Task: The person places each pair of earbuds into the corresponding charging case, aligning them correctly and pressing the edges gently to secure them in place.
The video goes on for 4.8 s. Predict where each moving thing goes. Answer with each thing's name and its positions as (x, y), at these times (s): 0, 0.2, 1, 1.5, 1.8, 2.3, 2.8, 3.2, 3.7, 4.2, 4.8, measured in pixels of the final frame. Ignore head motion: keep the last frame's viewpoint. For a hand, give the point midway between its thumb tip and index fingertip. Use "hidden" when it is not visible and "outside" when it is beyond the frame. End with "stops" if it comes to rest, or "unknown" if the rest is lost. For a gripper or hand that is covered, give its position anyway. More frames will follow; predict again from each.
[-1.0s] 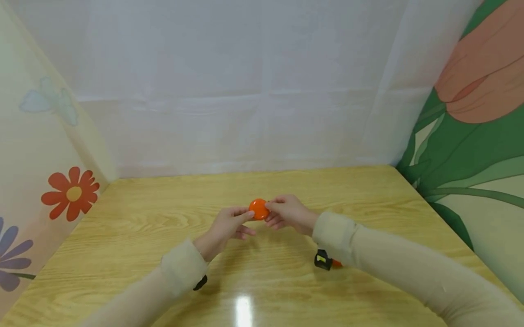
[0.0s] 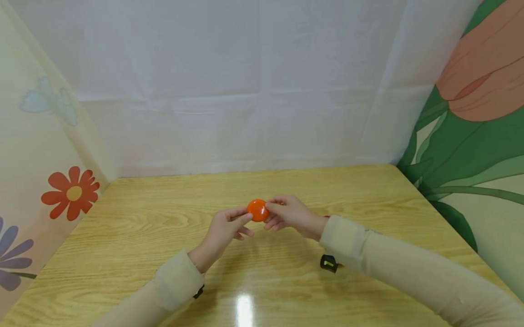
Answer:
left hand: (257, 214) (257, 214) (255, 215) (250, 213) (246, 212) (249, 212) (249, 212) (249, 213) stops
right hand: (268, 210) (267, 209) (264, 207) (263, 203) (279, 193) (284, 201) (282, 202) (282, 205) (282, 209) (286, 200) (289, 200)

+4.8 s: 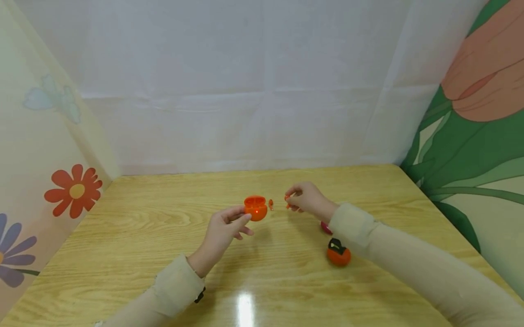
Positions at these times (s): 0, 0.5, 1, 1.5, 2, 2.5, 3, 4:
orange earbud: (287, 200) (288, 197) (282, 196) (276, 195) (271, 195) (265, 196) (259, 199) (245, 204)
right hand: (290, 199) (291, 198) (285, 196) (279, 196) (273, 197) (266, 199) (261, 207) (275, 194)

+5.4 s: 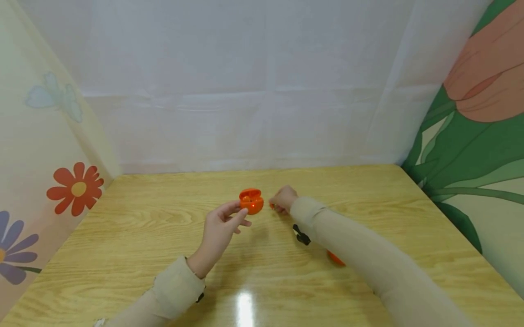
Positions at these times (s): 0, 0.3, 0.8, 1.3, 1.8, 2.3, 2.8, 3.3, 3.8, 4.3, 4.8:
orange earbud: (272, 205) (271, 204) (273, 204) (275, 204) (273, 201) (271, 198) (270, 195) (266, 195) (263, 198) (261, 201) (264, 202)
right hand: (275, 204) (273, 205) (277, 206) (275, 201) (276, 198) (274, 194) (275, 191) (272, 191) (267, 196) (267, 198) (269, 193)

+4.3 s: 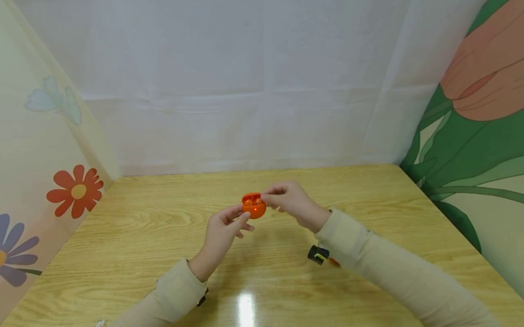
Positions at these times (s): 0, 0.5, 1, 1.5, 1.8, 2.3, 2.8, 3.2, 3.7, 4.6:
orange earbud charging case: (254, 208) (257, 208) (257, 206) (264, 199) (273, 197) (285, 197) (296, 198) (303, 198) (311, 199) (320, 200)
left hand: (254, 212) (256, 212) (257, 211) (263, 203) (273, 200) (285, 201) (296, 201) (303, 202) (311, 204) (321, 204)
right hand: (264, 198) (267, 194) (268, 197) (280, 197) (286, 197) (298, 197) (308, 197) (316, 198) (324, 199) (333, 199)

